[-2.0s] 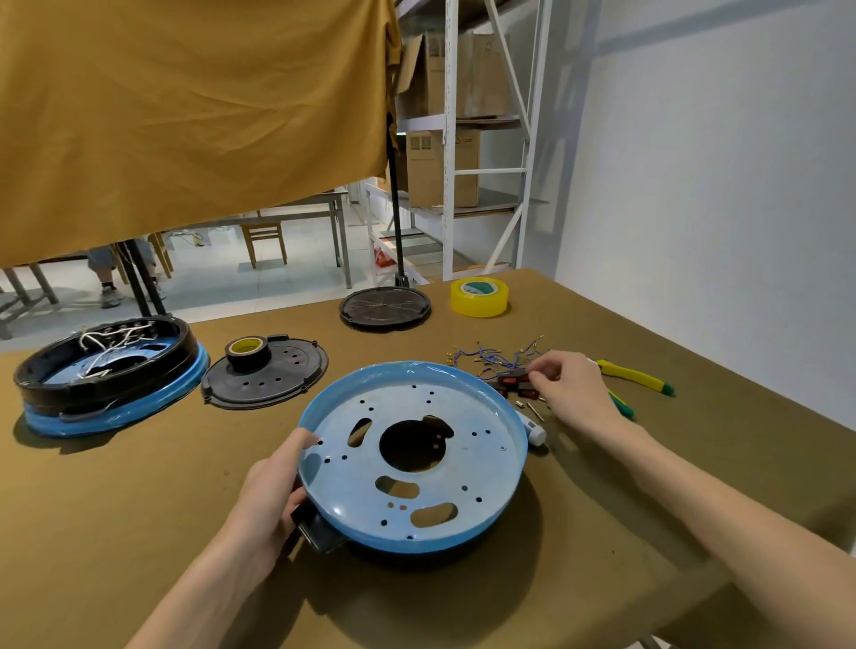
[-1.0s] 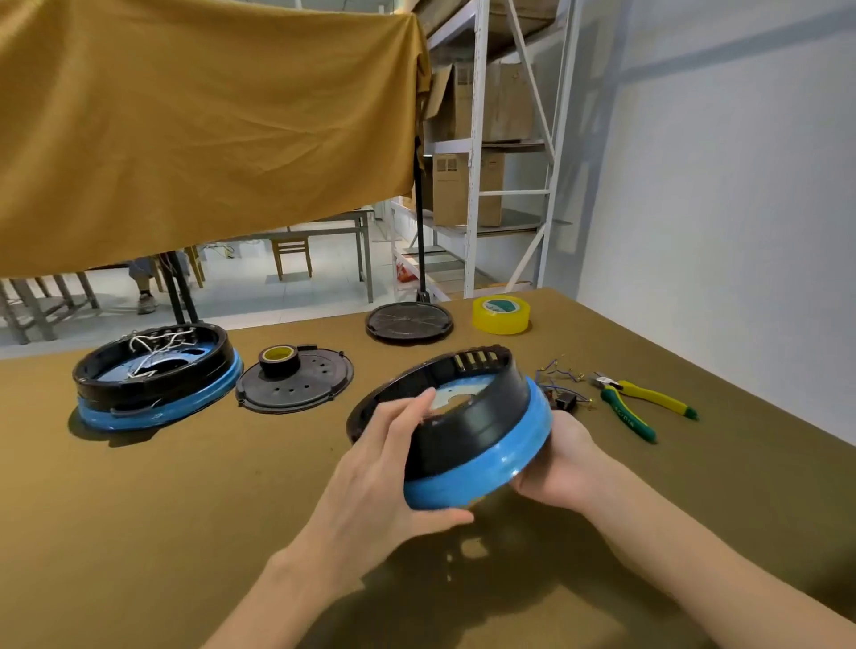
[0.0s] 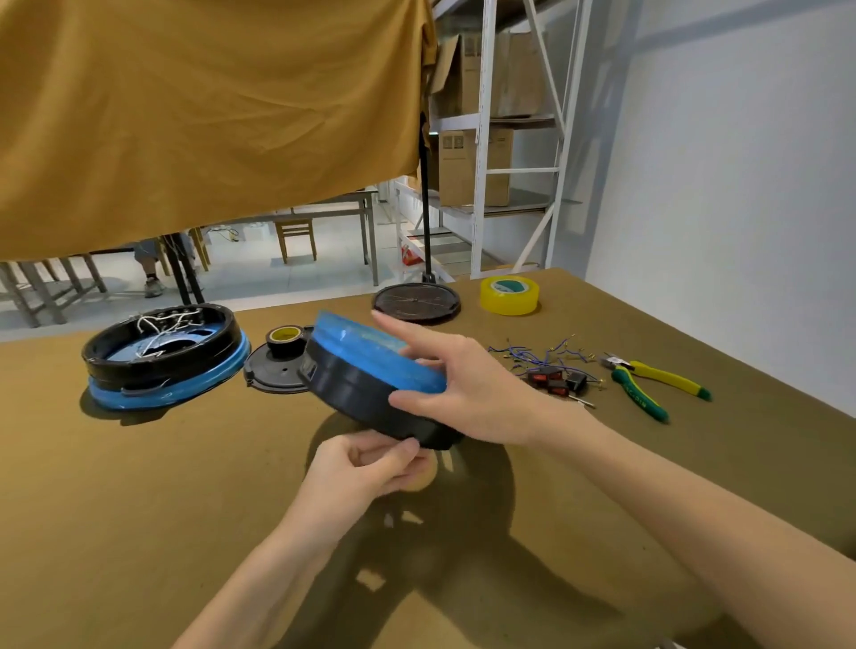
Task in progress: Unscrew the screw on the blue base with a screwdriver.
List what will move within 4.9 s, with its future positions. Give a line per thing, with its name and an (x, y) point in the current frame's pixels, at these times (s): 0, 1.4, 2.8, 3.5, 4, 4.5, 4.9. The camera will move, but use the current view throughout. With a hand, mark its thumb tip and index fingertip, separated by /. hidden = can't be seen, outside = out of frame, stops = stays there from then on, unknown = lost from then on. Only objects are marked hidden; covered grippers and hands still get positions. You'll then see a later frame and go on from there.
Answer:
blue perforated base plate: (377, 355) (386, 408) (409, 445) (395, 417) (383, 391) (389, 359) (347, 400)
black plastic ring housing: (374, 401) (380, 481) (416, 540) (440, 501) (456, 434) (432, 347) (385, 344)
left hand: (416, 441)/(423, 433) (322, 429)/(290, 419) (308, 419)/(302, 402) (437, 494)/(437, 442) (391, 410)/(403, 384) (406, 301)/(416, 296) (334, 364)/(344, 349)
right hand: (396, 390)/(378, 312) (426, 490)/(418, 479) (457, 397)/(479, 407) (469, 369)/(470, 388) (454, 336)/(443, 352) (418, 321)/(426, 293) (353, 377)/(359, 331)

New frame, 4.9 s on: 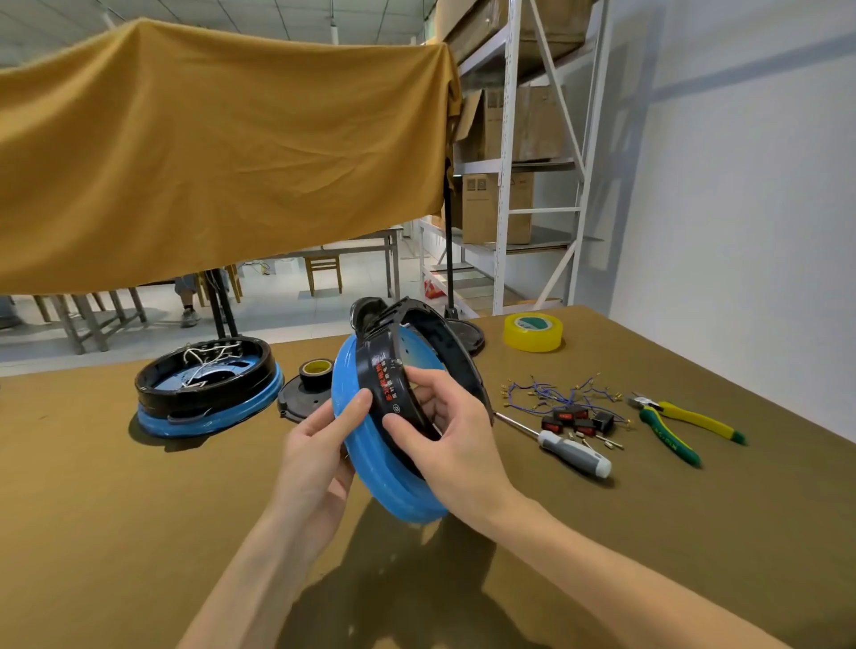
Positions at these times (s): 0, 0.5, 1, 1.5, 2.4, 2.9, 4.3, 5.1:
blue perforated base plate: (381, 435) (393, 403) (456, 368) (465, 396) (490, 385) (451, 409) (481, 441) (479, 443)
black plastic ring housing: (417, 381) (440, 390) (485, 405) (523, 422) (522, 431) (531, 416) (557, 501) (560, 498)
left hand: (370, 400)/(379, 386) (419, 390)/(413, 369) (476, 401)/(475, 378) (512, 425)/(523, 408) (511, 416)/(509, 414) (513, 429)/(516, 418) (568, 452)/(572, 452) (573, 454)/(574, 454)
right hand: (388, 412)/(394, 370) (458, 367)/(440, 355) (514, 391)/(497, 395) (543, 434)/(533, 432) (546, 433)/(532, 429) (548, 415)/(533, 428) (564, 457)/(559, 490) (568, 461)/(556, 491)

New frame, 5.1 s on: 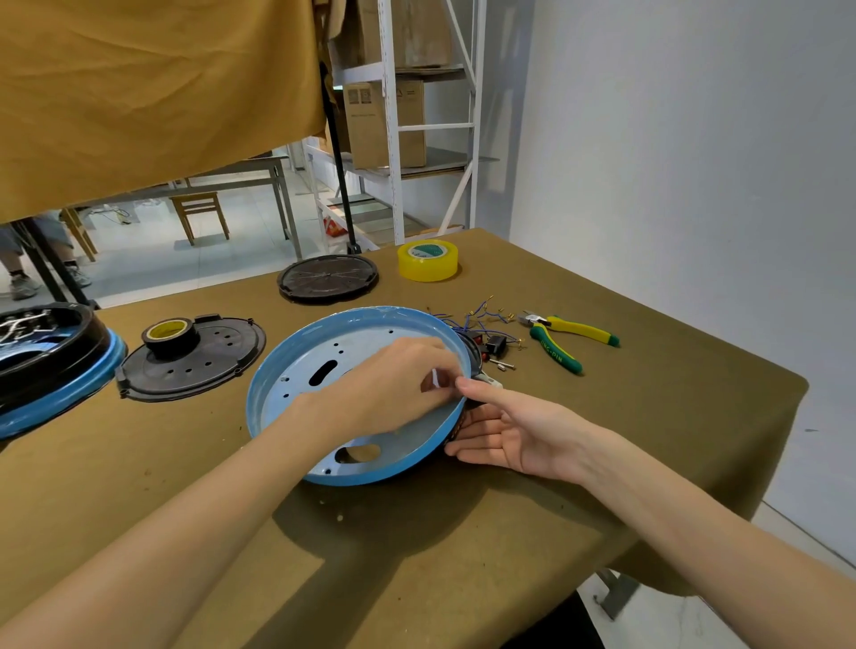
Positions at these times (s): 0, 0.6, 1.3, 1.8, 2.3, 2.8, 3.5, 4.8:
blue perforated base plate: (357, 392) (359, 393) (354, 396) (355, 396) (352, 400) (352, 391) (314, 357) (274, 419)
black plastic ring housing: (448, 435) (452, 434) (449, 435) (451, 435) (438, 449) (438, 449) (367, 415) (416, 330)
long silver screw: (435, 379) hidden hidden (444, 391) (455, 361) (510, 356) (503, 367) (503, 367)
left hand: (461, 386)/(463, 385) (458, 388)/(460, 390) (454, 394)/(460, 391) (444, 368)/(430, 382) (441, 358)/(445, 357) (457, 431)/(459, 375) (347, 421)/(362, 381) (322, 472)/(306, 415)
right hand: (451, 397)/(449, 424) (455, 391)/(449, 421) (453, 392)/(446, 422) (453, 391)/(446, 424) (459, 364)/(462, 350) (516, 354)/(512, 359) (436, 389)/(458, 407) (419, 378)/(432, 298)

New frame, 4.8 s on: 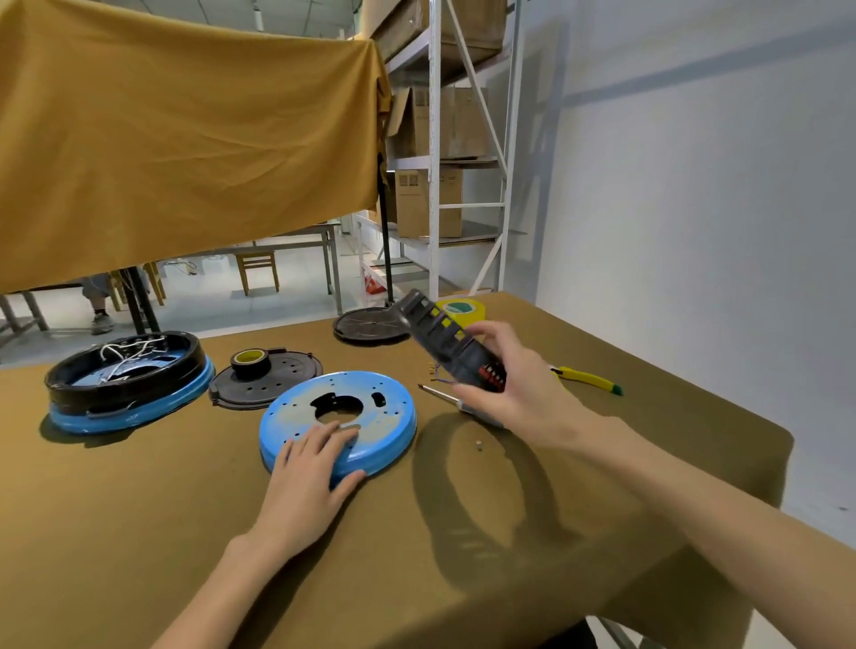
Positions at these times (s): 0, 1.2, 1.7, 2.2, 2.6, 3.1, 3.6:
blue perforated base plate: (337, 422) (332, 383) (342, 364) stops
black plastic ring housing: (452, 345) (425, 413) (415, 412) (373, 474) stops
gray-handled screwdriver: (465, 405) (465, 405) (465, 405) (465, 405) (465, 405) (462, 395) (494, 428)
left hand: (369, 467)/(359, 423) (362, 449)/(346, 393) (326, 385)/(326, 364) (300, 456)/(304, 417) (297, 452)/(307, 417) stops
right hand: (450, 388)/(462, 333) (438, 483)/(429, 452) (426, 478)/(417, 454) (441, 450)/(444, 418) (494, 419)/(495, 421) (470, 411)/(480, 396) (502, 452)/(511, 442)

